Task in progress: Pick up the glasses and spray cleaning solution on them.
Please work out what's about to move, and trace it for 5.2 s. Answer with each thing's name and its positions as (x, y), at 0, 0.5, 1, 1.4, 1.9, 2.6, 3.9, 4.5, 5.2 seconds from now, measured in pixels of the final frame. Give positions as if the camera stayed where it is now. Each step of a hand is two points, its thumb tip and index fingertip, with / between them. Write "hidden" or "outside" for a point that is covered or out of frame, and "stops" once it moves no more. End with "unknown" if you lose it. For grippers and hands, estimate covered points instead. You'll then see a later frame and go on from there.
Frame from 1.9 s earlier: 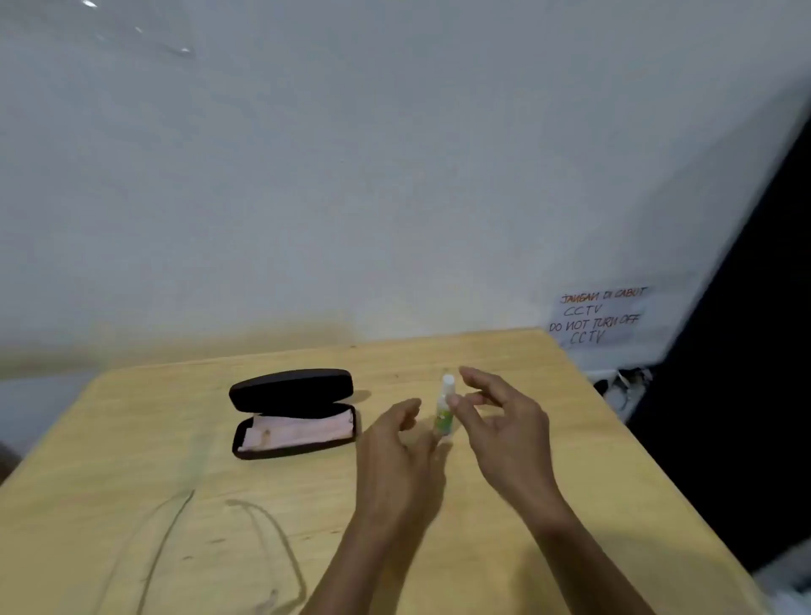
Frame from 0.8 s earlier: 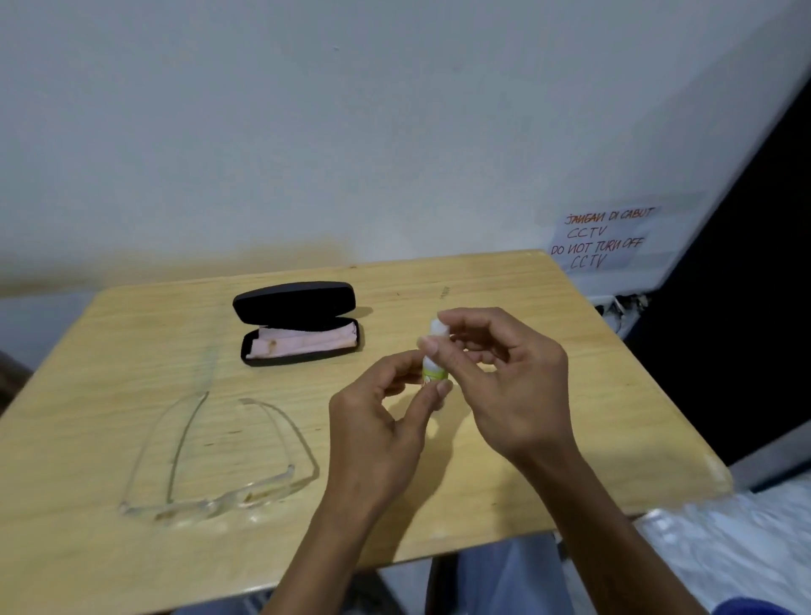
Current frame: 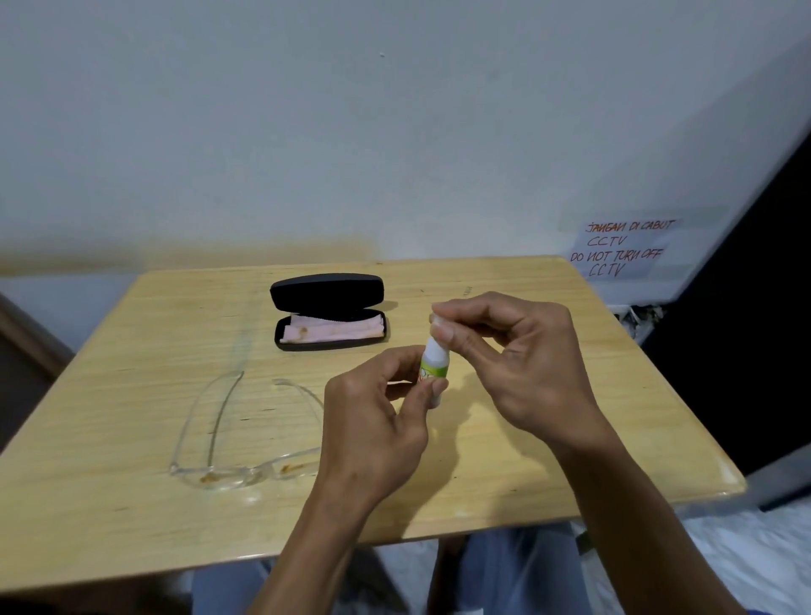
small spray bottle with green label: (435, 365) (430, 371) (425, 357) (427, 356) (419, 381) (412, 434) (412, 384) (386, 349) (375, 341)
small clear bottle cap: (438, 326) (494, 292) hidden hidden hidden hidden hidden hidden hidden
clear-framed glasses: (251, 458) (251, 458) (251, 458) (251, 458) (251, 458) (278, 447) (328, 380) (319, 347) (334, 349)
left hand: (437, 378)/(436, 352) (434, 392)/(433, 366) (433, 374)/(422, 349) (435, 377)/(426, 351) (429, 410)/(409, 370) (255, 476)/(255, 457) (306, 380)/(315, 380) (287, 341)/(289, 344) (305, 343)/(305, 350)
right hand: (441, 328)/(437, 311) (497, 299)/(501, 278) (498, 370)/(502, 365) (467, 349)/(476, 323) (425, 361)/(433, 324) (407, 381)/(388, 366) (405, 367)/(390, 313) (362, 336)/(349, 285) (352, 307)/(337, 269)

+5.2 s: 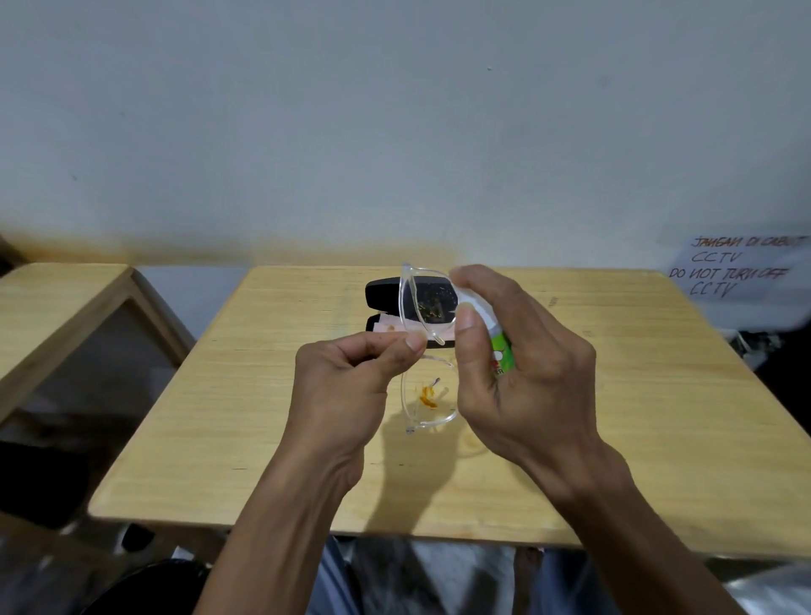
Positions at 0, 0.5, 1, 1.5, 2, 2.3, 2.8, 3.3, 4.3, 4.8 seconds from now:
small spray bottle with green label: (494, 340) (508, 416) (488, 413) (504, 392) (480, 369) (492, 354) (481, 317) (551, 331) (581, 334) (581, 328)
clear-framed glasses: (427, 347) (402, 321) (412, 314) (394, 284) (401, 293) (401, 300) (408, 309) (386, 308) (373, 338) (328, 347)
left hand: (421, 337)/(418, 343) (397, 306)/(393, 319) (407, 298)/(400, 311) (384, 283)/(385, 291) (393, 293)/(394, 300) (396, 298)/(396, 305) (405, 306)/(404, 313) (380, 307)/(379, 311) (363, 336)/(365, 337) (319, 347)/(322, 345)
right hand: (476, 307)/(463, 271) (484, 393)/(464, 345) (466, 383)/(453, 350) (494, 345)/(472, 329) (466, 329)/(447, 319) (482, 312)/(462, 296) (477, 271)/(462, 262) (557, 292)/(560, 270) (584, 318)/(594, 300) (452, 324)/(453, 309)

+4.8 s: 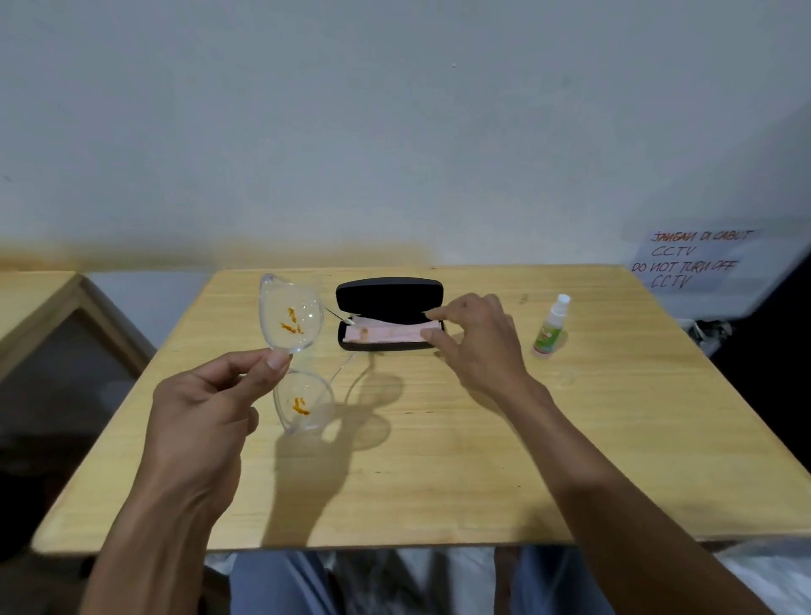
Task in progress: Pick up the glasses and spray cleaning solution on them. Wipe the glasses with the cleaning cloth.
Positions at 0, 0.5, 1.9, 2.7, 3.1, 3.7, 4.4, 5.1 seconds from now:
clear-framed glasses: (297, 356) (289, 360) (388, 388) (400, 395) (396, 398) (408, 395) (412, 380) (416, 385)
pink cleaning cloth: (393, 332) (382, 328) (382, 333) (413, 350) (411, 354) (423, 350) (431, 352) (420, 339)
left hand: (286, 358)/(290, 356) (286, 362)/(282, 361) (384, 365)/(382, 381) (402, 371)/(400, 384) (402, 372)/(402, 382) (406, 369)/(410, 387) (409, 365)/(413, 384) (414, 361)/(413, 382)
right hand: (426, 326)/(427, 311) (420, 332)/(424, 332) (392, 333)/(374, 342) (406, 335)/(408, 314) (404, 342)/(403, 324) (410, 341)/(414, 325) (418, 331)/(422, 316) (406, 319)/(415, 312)

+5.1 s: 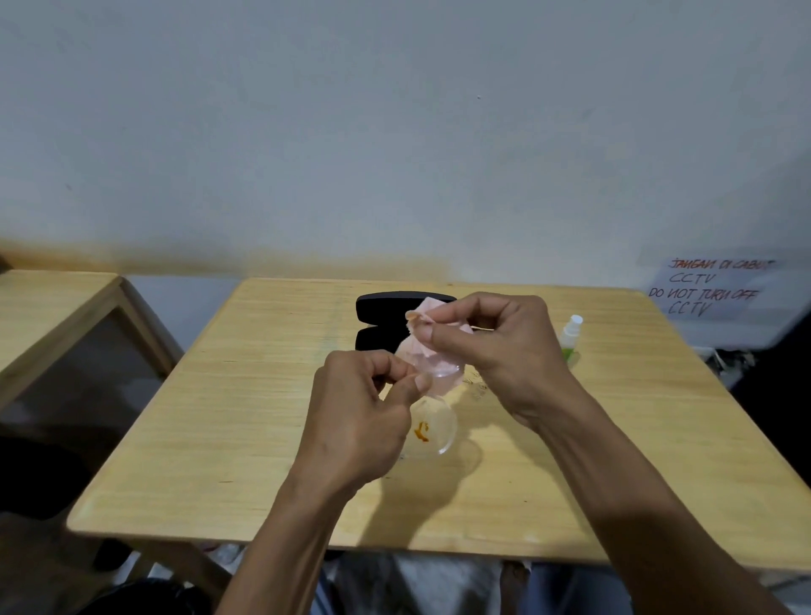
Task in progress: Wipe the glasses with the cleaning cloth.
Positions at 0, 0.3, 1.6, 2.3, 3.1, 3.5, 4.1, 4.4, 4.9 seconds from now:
clear-framed glasses: (428, 393) (418, 390) (426, 381) (426, 384) (423, 372) (406, 344) (423, 339) (416, 333) (425, 336)
pink cleaning cloth: (435, 345) (434, 342) (432, 332) (445, 340) (470, 344) (452, 375) (441, 393) (435, 389) (442, 384)
left hand: (428, 370)/(426, 389) (418, 366)/(423, 374) (421, 359)/(422, 375) (426, 364)/(427, 377) (416, 364)/(416, 380) (395, 337)/(397, 351) (422, 339)/(420, 356) (410, 329)/(408, 350) (424, 337)/(425, 353)
right hand: (421, 330)/(430, 324) (423, 363)/(426, 339) (419, 347)/(424, 325) (437, 351)/(435, 334) (465, 327)/(469, 325) (475, 361)/(465, 362) (427, 375)/(428, 368) (422, 386)/(427, 375) (424, 366)/(432, 358)

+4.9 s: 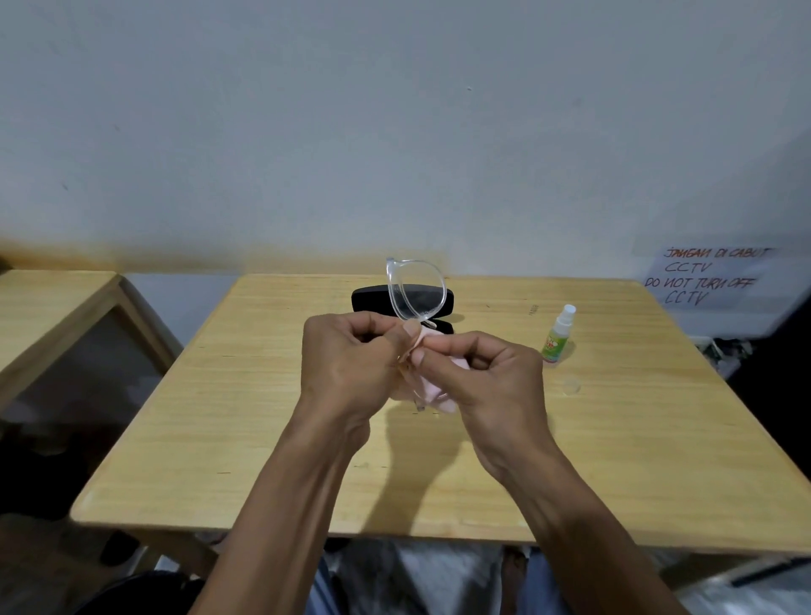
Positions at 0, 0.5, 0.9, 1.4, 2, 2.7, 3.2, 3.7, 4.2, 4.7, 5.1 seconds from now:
clear-framed glasses: (416, 325) (400, 319) (414, 322) (401, 314) (406, 320) (410, 320) (403, 321) (402, 319) (396, 332) (370, 357) (317, 384)
pink cleaning cloth: (433, 372) (440, 372) (437, 367) (444, 375) (437, 364) (443, 372) (442, 376) (445, 378) (464, 366) (491, 371) (517, 403)
left hand: (415, 326)/(416, 341) (399, 314)/(396, 332) (411, 320)/(411, 336) (398, 309)/(394, 327) (405, 318)/(405, 336) (409, 315)/(406, 336) (401, 317)/(398, 337) (398, 314)/(395, 337) (389, 323)/(386, 345) (362, 350)/(359, 367) (291, 374)/(293, 378)
right hand: (416, 354)/(423, 346) (430, 364)/(437, 357) (419, 345)/(427, 338) (431, 365)/(446, 357) (431, 348)/(441, 338) (431, 362)/(434, 347) (432, 371)/(437, 362) (435, 373)/(443, 364) (459, 338)/(469, 334) (492, 339)/(501, 327) (518, 370)/(523, 360)

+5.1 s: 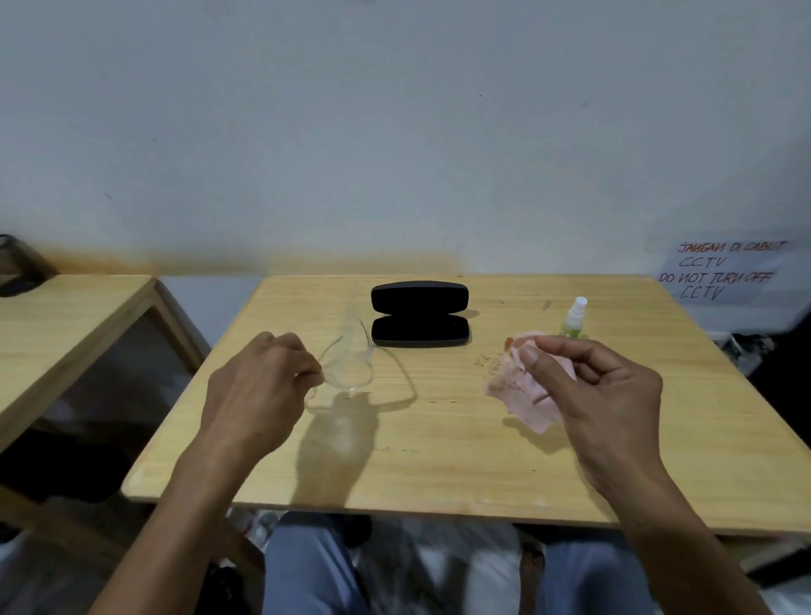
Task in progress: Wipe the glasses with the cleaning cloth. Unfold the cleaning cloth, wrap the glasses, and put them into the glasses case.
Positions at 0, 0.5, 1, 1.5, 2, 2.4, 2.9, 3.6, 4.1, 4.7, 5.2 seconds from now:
clear-framed glasses: (342, 370) (334, 398) (315, 384) stops
pink cleaning cloth: (530, 384) (523, 400) (495, 409) (495, 419) (479, 413) (485, 420) (471, 382) (487, 385) (486, 374) (510, 381) (464, 343)
left hand: (319, 360)/(320, 365) (322, 399)/(324, 397) (439, 397)/(428, 371) (471, 383)/(474, 395) (450, 370)/(453, 384) (452, 361)/(445, 381) (417, 338)/(419, 344) (410, 328)/(410, 335) (404, 320)/(406, 330) (462, 336)/(448, 333) (449, 349)/(459, 355)
right hand: (531, 353)/(535, 344) (521, 373)/(525, 361) (510, 398)/(504, 365) (478, 423)/(490, 391) (505, 382)/(495, 388) (480, 389)/(489, 376) (520, 350)/(522, 353) (555, 326)/(549, 361) (559, 301)/(546, 355) (497, 303)/(499, 313) (495, 312)/(497, 303)

